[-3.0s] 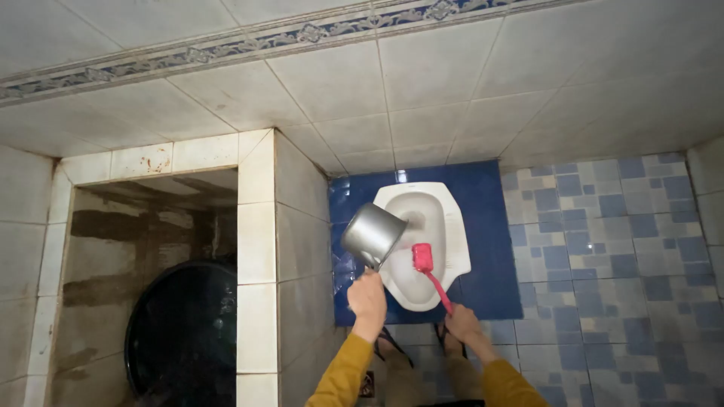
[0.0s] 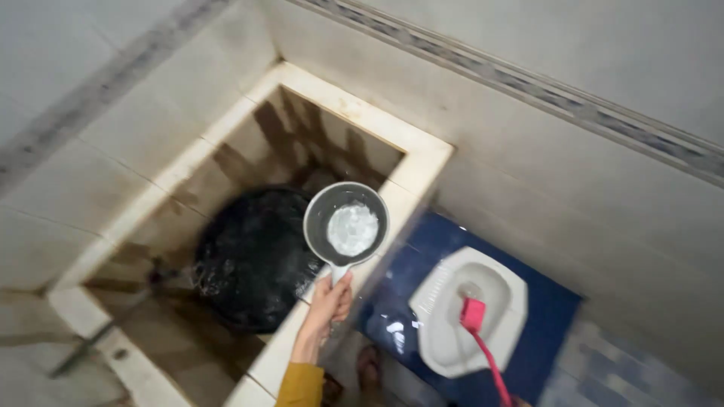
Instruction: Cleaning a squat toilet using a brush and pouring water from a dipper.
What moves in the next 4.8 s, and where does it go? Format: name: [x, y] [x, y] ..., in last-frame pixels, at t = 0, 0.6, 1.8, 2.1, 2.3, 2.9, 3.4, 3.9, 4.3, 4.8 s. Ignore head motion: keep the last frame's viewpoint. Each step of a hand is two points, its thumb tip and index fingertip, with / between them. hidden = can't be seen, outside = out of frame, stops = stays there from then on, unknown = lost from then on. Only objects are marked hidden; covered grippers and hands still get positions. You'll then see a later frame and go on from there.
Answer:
gray plastic water dipper: [345, 225] [440, 350] [422, 371] [424, 369] [421, 371] [418, 372] [422, 373] [425, 375] [423, 374] [431, 366]
pink toilet brush: hidden [501, 363] [487, 339] [473, 369] [477, 358] [480, 354] [477, 366] [486, 376] [480, 352] [492, 334]
left hand: [348, 275]/[345, 287] [440, 395]/outside outside outside outside outside outside outside outside outside

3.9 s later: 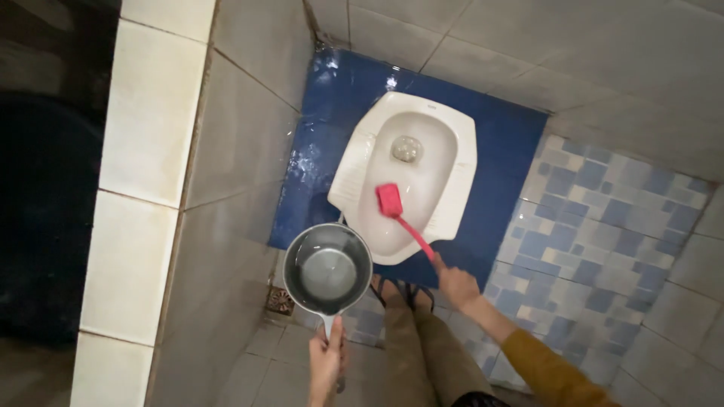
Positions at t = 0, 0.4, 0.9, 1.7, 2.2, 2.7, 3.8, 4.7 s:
gray plastic water dipper: [328, 269] [324, 270] [330, 260] [346, 240] [347, 230] stops
pink toilet brush: [409, 228] [398, 203] [409, 177] [410, 174] [419, 169] [408, 188] [417, 175] [421, 178]
left hand: [335, 322]/[342, 340] [334, 320]/[342, 340] [338, 313]/[343, 330] [348, 292]/[353, 302] [350, 283]/[354, 298] [346, 281]/[349, 297] stops
right hand: [445, 276]/[442, 250] [427, 251]/[421, 240] [429, 216]/[425, 207] [429, 207]/[423, 208] [434, 196]/[434, 201] [433, 223]/[430, 217] [434, 210]/[431, 205] [436, 205]/[439, 212]

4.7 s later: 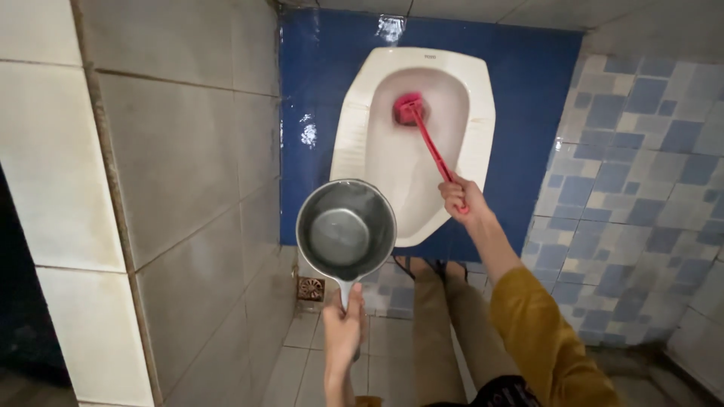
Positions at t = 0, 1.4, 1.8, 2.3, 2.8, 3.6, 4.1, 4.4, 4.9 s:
gray plastic water dipper: [346, 231] [341, 233] [342, 235] [342, 239] [344, 251] [339, 252] [339, 256] [335, 253] [332, 255]
pink toilet brush: [430, 145] [434, 143] [429, 146] [460, 137] [425, 119] [412, 143] [414, 140] [421, 135] [446, 132]
left hand: [356, 286]/[363, 307] [352, 288]/[359, 311] [353, 289]/[359, 310] [353, 296]/[360, 315] [359, 309]/[364, 310] [354, 308]/[361, 315] [351, 314]/[356, 309] [349, 312]/[357, 310] [344, 313]/[351, 309]
right hand: [452, 172]/[457, 181] [451, 168]/[447, 170] [447, 167]/[438, 163] [487, 160]/[479, 161] [465, 157]/[459, 128] [423, 183]/[424, 179] [430, 183]/[432, 168] [445, 176]/[446, 165] [482, 185]/[487, 163]

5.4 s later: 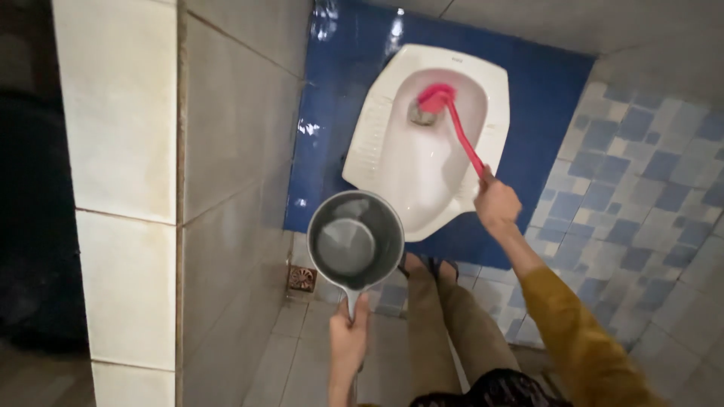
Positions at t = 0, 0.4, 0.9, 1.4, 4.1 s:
gray plastic water dipper: [355, 241] [365, 221] [358, 177] [383, 156] outside
pink toilet brush: [460, 133] [461, 153] [446, 184] [449, 186] hidden
left hand: [363, 300]/[369, 304] [374, 279]/[366, 288] [372, 241]/[356, 246] [362, 241]/[359, 237] outside
right hand: [483, 180]/[485, 165] [484, 208]/[490, 190] [468, 229]/[475, 218] [467, 235]/[471, 224] unknown

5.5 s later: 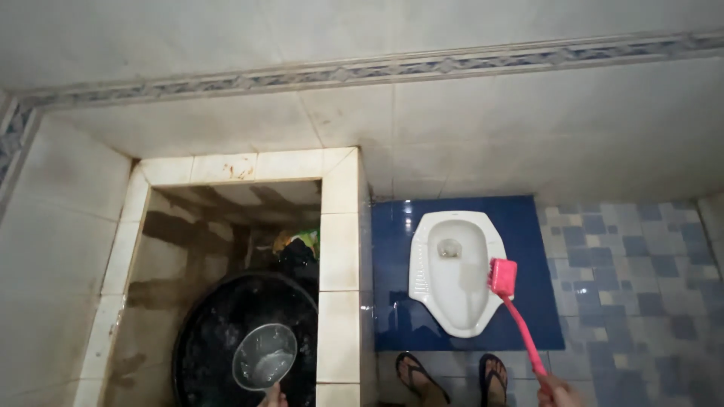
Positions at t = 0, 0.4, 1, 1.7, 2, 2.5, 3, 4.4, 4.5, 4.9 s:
gray plastic water dipper: [265, 356] [288, 307] [463, 307] [440, 311] [432, 298] [428, 287] [432, 289] [430, 293] stops
pink toilet brush: hidden [542, 310] [549, 299] [490, 301] [482, 304] [482, 322] [481, 293] [484, 252] [477, 248] [483, 288]
left hand: [278, 364]/[286, 379] [304, 356]/[314, 367] [468, 343]/[467, 358] [449, 342]/[448, 356] [440, 329]/[443, 342] [437, 316]/[440, 328] [440, 320]/[444, 334] [440, 320]/[442, 336] stops

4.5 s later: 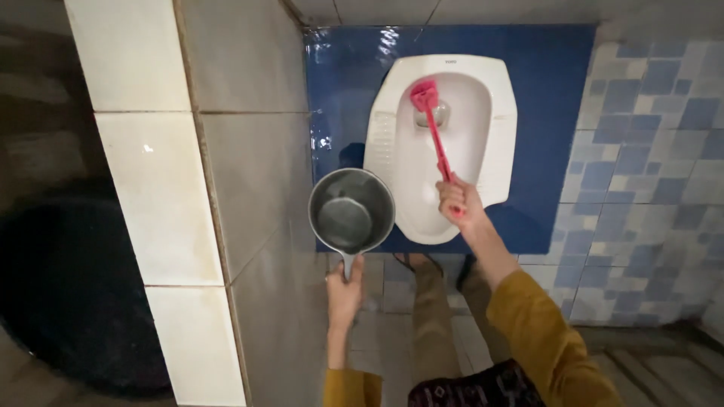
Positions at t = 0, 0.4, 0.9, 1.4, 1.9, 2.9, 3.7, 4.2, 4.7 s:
gray plastic water dipper: [352, 213] [353, 218] [354, 214] [364, 184] [368, 178] [321, 191] [314, 189] [316, 184] [318, 184]
pink toilet brush: [437, 140] [434, 198] [444, 215] [455, 205] [437, 201] [446, 164] [442, 187] [443, 170] [444, 170]
left hand: [360, 261]/[360, 282] [361, 265]/[362, 282] [365, 263]/[362, 281] [380, 246]/[367, 257] [384, 248]/[371, 256] [355, 270]/[324, 259] [343, 270]/[336, 297] [346, 269]/[337, 295] [343, 268]/[335, 283]
right hand: [455, 174]/[462, 187] [476, 242]/[483, 260] [474, 271]/[466, 239] [472, 254]/[467, 230] [456, 244]/[452, 221] [465, 204]/[467, 187] [477, 226]/[473, 225] [484, 209]/[475, 190] [486, 216]/[475, 191]

